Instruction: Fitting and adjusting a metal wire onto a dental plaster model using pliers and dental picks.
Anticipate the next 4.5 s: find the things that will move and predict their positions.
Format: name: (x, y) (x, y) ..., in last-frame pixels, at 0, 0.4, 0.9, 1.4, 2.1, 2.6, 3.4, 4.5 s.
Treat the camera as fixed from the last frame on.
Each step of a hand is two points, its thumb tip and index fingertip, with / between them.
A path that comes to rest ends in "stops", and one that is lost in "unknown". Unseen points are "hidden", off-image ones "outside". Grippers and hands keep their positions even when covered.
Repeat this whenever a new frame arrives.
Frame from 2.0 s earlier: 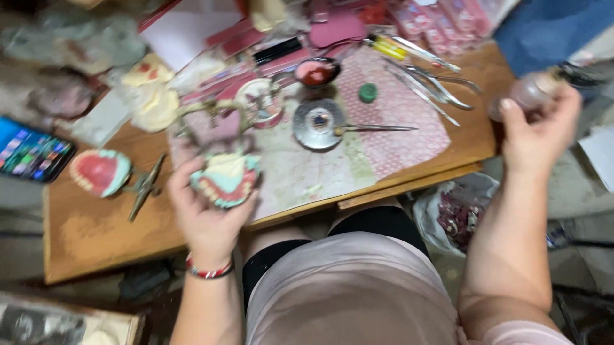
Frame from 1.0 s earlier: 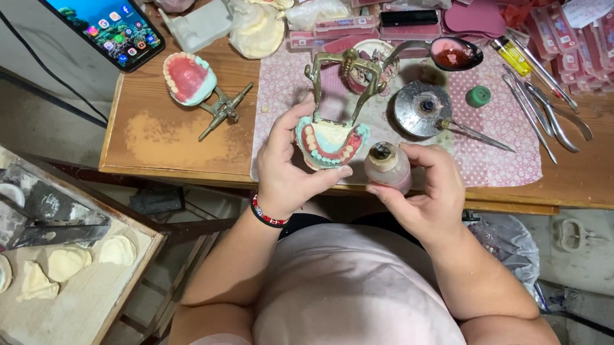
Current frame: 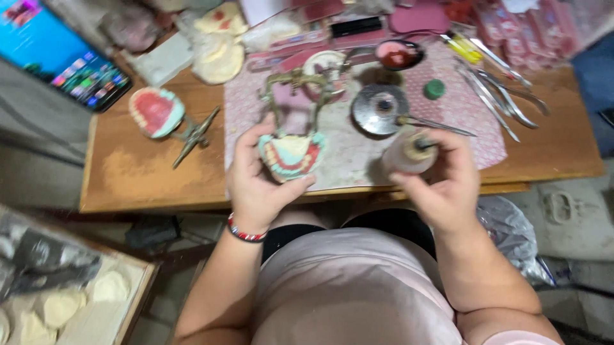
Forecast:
lower denture plaster model on brass articulator: (292, 146) (291, 149) (290, 151) (290, 155) (286, 154) stops
translucent plastic torch bottle with nozzle: (410, 155) (611, 132) (606, 133) stops
flat steel scalpel: (481, 97) (481, 97) (481, 97) (478, 75) (448, 131) (330, 163) (329, 160) (325, 156)
left hand: (312, 176)/(270, 128) (311, 185)/(274, 145) (310, 186)/(273, 153) (308, 191)/(274, 152) (306, 184)/(276, 132) (303, 184)/(274, 129) stops
right hand: (395, 175)/(427, 137) (590, 139)/outside (517, 110)/(516, 103) (505, 91)/(500, 81) (468, 136)/(450, 105) (342, 167)/(349, 168) (337, 162)/(348, 167) (332, 155)/(347, 162)

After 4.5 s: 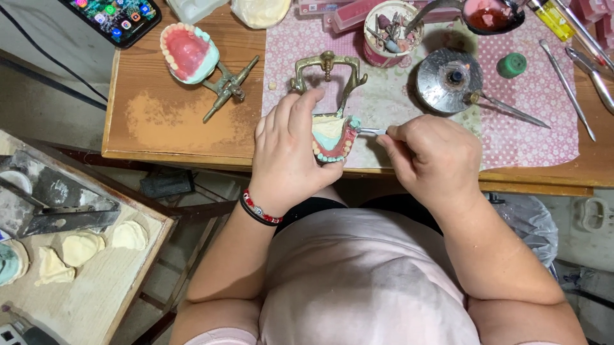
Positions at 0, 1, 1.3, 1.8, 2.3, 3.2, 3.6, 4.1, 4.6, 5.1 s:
lower denture plaster model on brass articulator: (328, 126) (328, 125) (329, 125) (329, 125) (316, 115) (308, 102) (309, 103) (316, 103) (316, 104) (311, 102)
flat steel scalpel: (374, 131) (370, 136) (370, 137) (408, 136) outside (601, 273) outside (552, 68) (550, 95) (566, 117)
left hand: (339, 163)/(321, 94) (342, 157)/(317, 95) (342, 160)/(317, 96) (339, 161)/(319, 98) (340, 155)/(322, 91) (336, 143)/(313, 75) (327, 137)/(304, 77) (316, 143)/(305, 93) (316, 146)/(308, 86) (269, 191)/(269, 195)
right hand: (383, 132)/(399, 141) (379, 143)/(391, 151) (378, 142)/(390, 154) (418, 141)/(430, 144) outside (590, 263)/(592, 261) (569, 231)/(600, 219) (559, 89)/(560, 74) (567, 119)/(569, 117) (509, 210)/(498, 199)

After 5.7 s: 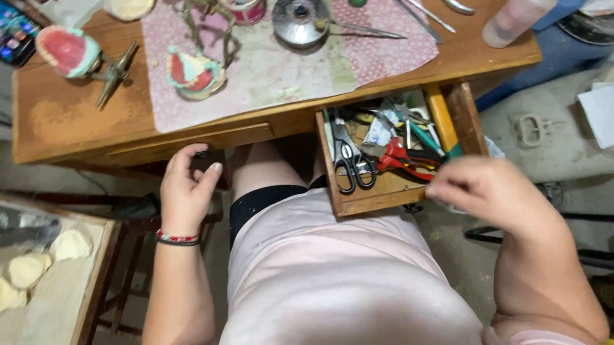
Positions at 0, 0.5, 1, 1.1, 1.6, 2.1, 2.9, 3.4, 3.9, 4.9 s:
wooden drawer with scissors and hand tools: (398, 151) (382, 148) stops
wooden drawer with wires and dental picks: (192, 144) (199, 194) (200, 202) stops
red and black wire cutters: (398, 158) (394, 142) (403, 118) (398, 123) (390, 125) (390, 125) (388, 129) (396, 123) (321, 130) (166, 195)
coil of steel wire with plastic tag: hidden (223, 165) (223, 165) (223, 165) (223, 165) (223, 165) (223, 168) (169, 189) outside outside
left hand: (215, 168)/(205, 150) (219, 276)/(220, 259) (170, 221)/(184, 221) (179, 215)/(188, 216) (240, 211)/(237, 198) (190, 256)/(181, 253) (162, 166)/(169, 163) (64, 202)/(65, 204) outside (154, 326)/outside
right hand: (428, 194)/(434, 196) (407, 159)/(422, 150) (400, 140)/(415, 126) (396, 145)/(412, 130) (393, 146)/(407, 134) (392, 145)/(407, 133) (390, 146)/(406, 133) (393, 147)/(418, 142) (330, 165)/(326, 146) (184, 225)/(187, 235)

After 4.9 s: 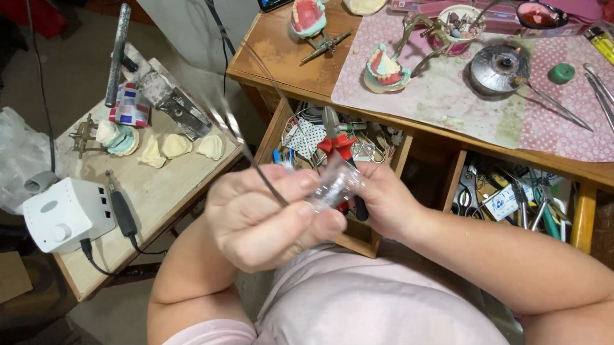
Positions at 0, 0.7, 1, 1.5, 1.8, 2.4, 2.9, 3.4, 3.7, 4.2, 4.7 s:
red and black wire cutters: (337, 146) (425, 87) (417, 112) (418, 117) (436, 122) (485, 91) (382, 162) (380, 163) stops
coil of steel wire with plastic tag: (254, 144) (284, 75) (337, 91) (349, 110) (368, 160) (278, 77) (263, 100) (280, 99) stops
left hand: (339, 217)/(309, 210) (248, 136)/(196, 95) (255, 99)/(276, 103) (299, 89)/(301, 110) (336, 131)/(341, 142) (232, 136)/(253, 134) (327, 153)/(335, 127) (345, 168)/(358, 140) stops
right hand: (336, 174)/(328, 183) (404, 122)/(407, 123) (400, 142)/(411, 146) (401, 142)/(403, 133) (414, 142)/(419, 135) (451, 120)/(455, 115) (413, 187)/(380, 178) (411, 190)/(380, 181) (403, 187)/(380, 181) stops

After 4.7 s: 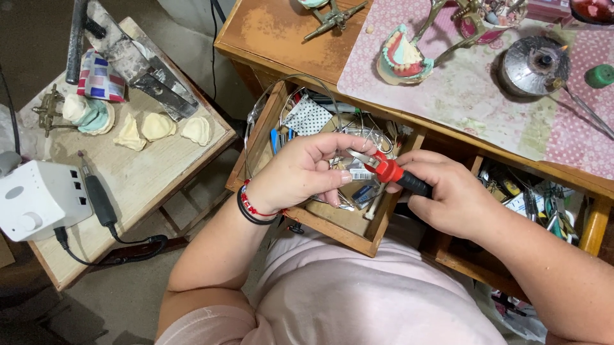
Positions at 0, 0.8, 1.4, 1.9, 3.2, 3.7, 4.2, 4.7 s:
wooden drawer with scissors and hand tools: (524, 222) (524, 222) (524, 222) (524, 222) (543, 214) (562, 189) stops
wooden drawer with wires and dental picks: (326, 165) (326, 165) (326, 165) (326, 165) (351, 120) (353, 111) stops
red and black wire cutters: (387, 170) (385, 190) (404, 181) (552, 168) outside hidden hidden hidden
coil of steel wire with plastic tag: (280, 88) (302, 79) (294, 74) (382, 157) hidden hidden hidden hidden
short piece of steel wire: hidden hidden (319, 218) hidden (312, 105) (332, 91) (373, 81) (427, 67)
steel dental pliers: hidden hidden hidden hidden outside outside outside (502, 56)
left hand: (350, 177)/(369, 144) (366, 184)/(364, 191) (335, 212)/(334, 222) (343, 230)/(344, 224) (317, 110)/(312, 116) (332, 95)/(327, 97) (375, 84)/(379, 83) (415, 60)/(426, 63)
right hand: (413, 196)/(390, 190) (402, 191)/(391, 166) (428, 178)/(412, 168) (543, 187)/(554, 161) (546, 243)/outside outside outside (497, 82)/(464, 101)

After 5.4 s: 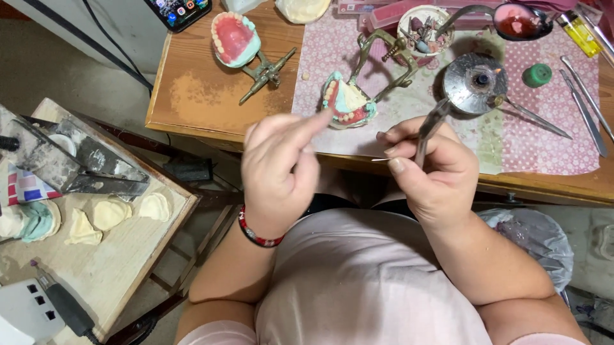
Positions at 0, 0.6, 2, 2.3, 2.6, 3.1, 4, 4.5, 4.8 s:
short piece of steel wire: (381, 160) (383, 174) (386, 191) (386, 203) (387, 204) (383, 206) (383, 204) (373, 192) (373, 193)
steel dental pliers: (428, 129) (422, 158) (396, 192) (394, 204) (391, 204) (391, 208) (390, 206) (385, 188) (407, 158)
left hand: (300, 142)/(326, 115) (381, 174)/(373, 174) (383, 197)/(380, 189) (383, 213)/(382, 206) (382, 219)/(383, 210) (382, 215)/(378, 209) (385, 211)/(382, 210) (368, 197)/(373, 192) (374, 195)/(375, 195)
right hand: (393, 157)/(393, 156) (388, 178)/(389, 161) (389, 182)/(385, 197) (382, 194)/(384, 209) (379, 203)/(385, 202) (381, 196)/(379, 212) (379, 187)/(387, 212) (375, 190)/(385, 201) (379, 197)/(379, 194)

